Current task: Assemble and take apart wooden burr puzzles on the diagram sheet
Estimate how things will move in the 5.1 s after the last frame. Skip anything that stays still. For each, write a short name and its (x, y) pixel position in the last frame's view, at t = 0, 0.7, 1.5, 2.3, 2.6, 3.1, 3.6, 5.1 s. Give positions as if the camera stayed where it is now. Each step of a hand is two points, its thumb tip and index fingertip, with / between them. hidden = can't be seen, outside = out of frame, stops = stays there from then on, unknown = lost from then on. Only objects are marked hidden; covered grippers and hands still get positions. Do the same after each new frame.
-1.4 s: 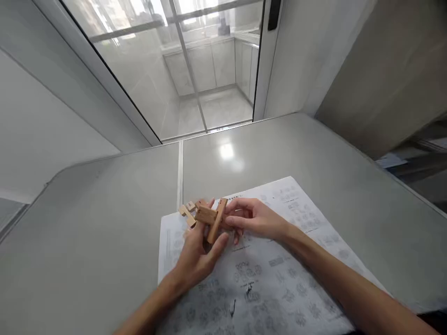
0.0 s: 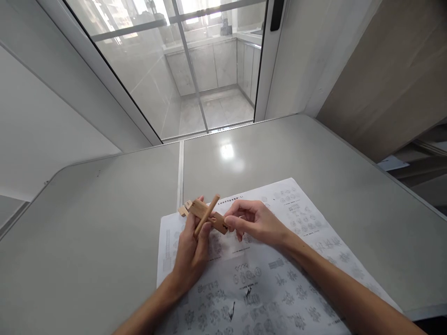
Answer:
brown wooden cross puzzle: (207, 216) (182, 206) (189, 208) (191, 209) (191, 209) (193, 213) (213, 228) (216, 233)
flat brown slotted wooden slat: hidden (204, 213) (205, 211) (220, 219) (222, 218) (244, 196) (238, 206) (226, 208)
left hand: (207, 220)/(204, 200) (179, 204)/(184, 214) (186, 205)/(191, 213) (187, 206)/(190, 218) (188, 206)/(190, 218) (189, 210)/(194, 218) (208, 219)/(218, 231) (206, 216)/(222, 223)
right hand: (224, 222)/(227, 224) (219, 239)/(207, 220) (224, 234)/(206, 227) (225, 226)/(217, 217) (226, 221)/(225, 224) (241, 191)/(237, 197) (239, 197)/(230, 207) (236, 210)/(224, 209)

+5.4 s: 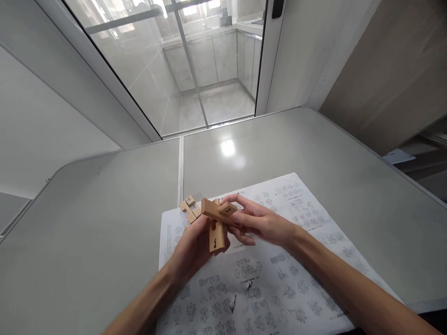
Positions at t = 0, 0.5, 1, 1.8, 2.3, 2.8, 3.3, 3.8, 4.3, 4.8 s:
brown wooden cross puzzle: (217, 229) (215, 232) (226, 236) (224, 235) (226, 236) (223, 243) (225, 244) (224, 243) (224, 238) (235, 214)
flat brown slotted wooden slat: (218, 212) (217, 221) (219, 227) (219, 223) (217, 232) (213, 240) (214, 243) (212, 243) (215, 246) (232, 219)
left hand: (211, 213)/(227, 222) (209, 213)/(218, 205) (220, 235)/(216, 207) (217, 232)/(219, 206) (223, 254)/(220, 208) (190, 229)/(221, 220) (209, 222)/(218, 232) (208, 219)/(214, 234) (204, 211)/(213, 225) (210, 216)/(218, 209)
right hand: (232, 214)/(221, 208) (228, 221)/(220, 218) (233, 214)/(226, 218) (231, 215)/(226, 220) (226, 219)/(224, 222) (223, 228)/(224, 226) (227, 224)/(227, 226) (227, 226)/(230, 228) (229, 223)/(230, 226) (242, 198)/(243, 202)

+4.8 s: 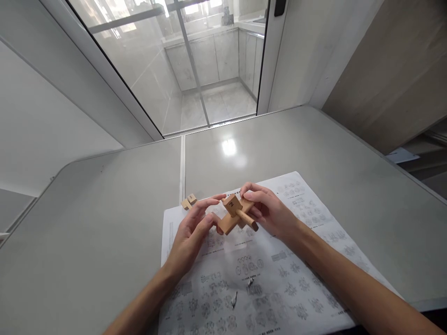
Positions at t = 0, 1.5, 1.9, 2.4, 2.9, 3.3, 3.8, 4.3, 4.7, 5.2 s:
brown wooden cross puzzle: (236, 211) (256, 176) stops
flat brown slotted wooden slat: (233, 216) (261, 174) stops
pale notched wooden bar: (203, 228) (203, 228) (203, 228) (203, 228) (203, 228) (203, 228) (203, 228) (208, 229) (212, 229) (216, 230)
left hand: (212, 213)/(220, 207) (214, 217)/(216, 208) (215, 217)/(216, 208) (212, 216)/(214, 207) (213, 217)/(215, 208) (212, 216)/(213, 208) (209, 212)/(210, 206) (218, 219)/(221, 213) (218, 218)/(221, 212) (207, 208)/(210, 205)
right hand: (244, 196)/(244, 200) (262, 172)/(262, 179) (261, 173)/(259, 179) (262, 174)/(259, 179) (257, 180)/(256, 185) (254, 183)/(253, 188) (254, 183)/(253, 188) (249, 187)/(249, 192) (246, 190)/(245, 195) (225, 228)/(219, 223)

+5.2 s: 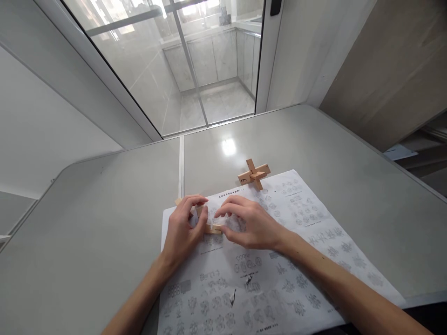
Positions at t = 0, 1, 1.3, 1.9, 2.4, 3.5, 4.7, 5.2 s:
pale notched wooden bar: (214, 229) (217, 225) (221, 212) (231, 199) (229, 193) (226, 196) (216, 209) (216, 209)
pale notched wooden bar: (179, 202) (189, 213) (192, 213) hidden hidden (202, 199) (218, 203) (218, 205)
pale notched wooden bar with black mark: hidden (198, 199) (200, 203) (215, 219) (219, 232) stops
left hand: (205, 208)/(208, 205) (204, 202)/(195, 191) (207, 209)/(202, 194) (219, 220)/(219, 203) (205, 205)/(201, 208) (207, 207)/(210, 196) (220, 218)/(221, 195) (217, 215)/(220, 196)
right hand: (223, 227)/(217, 222) (227, 228)/(220, 230) (224, 218)/(224, 214) (230, 201)/(231, 196) (231, 197)/(228, 191) (233, 193)/(227, 197) (219, 217)/(228, 215) (220, 218)/(229, 216)

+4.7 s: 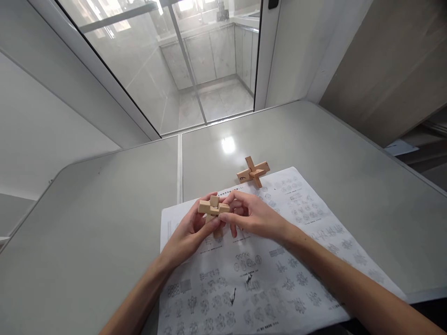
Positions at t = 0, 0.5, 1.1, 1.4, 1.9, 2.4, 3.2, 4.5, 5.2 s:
pale notched wooden bar: (214, 208) (214, 208) (214, 208) (214, 208) (212, 207) (212, 207) (210, 206) (195, 198) (198, 200)
pale notched wooden bar: (214, 203) (215, 204) (215, 204) (215, 205) (214, 204) (214, 204) (211, 203) (197, 202) (199, 204)
left hand: (219, 217)/(219, 194) (216, 214)/(219, 195) (216, 212)/(220, 196) (215, 211)/(221, 199) (213, 209)/(219, 197) (214, 209)/(218, 200) (211, 208)/(217, 199) (196, 196)/(200, 189) (199, 198)/(202, 191)
right hand: (218, 216)/(227, 213) (218, 217)/(228, 215) (217, 216)/(228, 216) (218, 218)/(229, 217) (217, 217)/(226, 216) (216, 216)/(226, 216) (218, 211)/(233, 219) (217, 232)/(213, 223) (218, 233)/(218, 227)

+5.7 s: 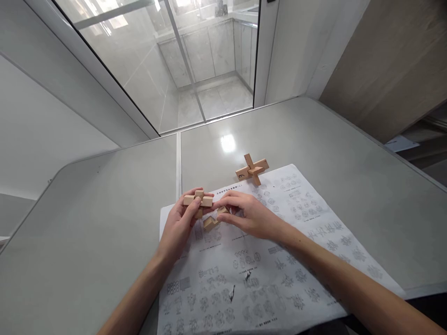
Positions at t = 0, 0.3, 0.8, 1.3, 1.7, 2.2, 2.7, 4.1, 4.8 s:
pale notched wooden bar: (198, 201) (198, 202) (200, 202) (199, 201) (206, 204) (208, 207) (212, 209) (216, 193) (218, 188)
pale notched wooden bar: (199, 204) (199, 204) (201, 205) (200, 205) (204, 208) (206, 209) (213, 207) (213, 202) (209, 199)
pale notched wooden bar with black mark: (216, 218) (214, 217) (216, 215) (229, 195) (240, 181) (230, 185) (238, 200) (238, 191) (241, 188)
left hand: (198, 197)/(203, 191) (199, 196)/(203, 192) (202, 197)/(208, 196) (199, 194)/(205, 193) (201, 196)/(211, 193) (203, 199)/(212, 194) (207, 203)/(216, 198) (215, 208)/(217, 196) (205, 200)/(217, 203)
right hand: (217, 216)/(212, 213) (218, 213)/(211, 214) (221, 206)/(218, 217) (227, 191)/(226, 201) (241, 174)/(235, 192) (232, 184)/(232, 199) (220, 205)/(231, 210) (220, 201)/(238, 204) (224, 197)/(235, 200)

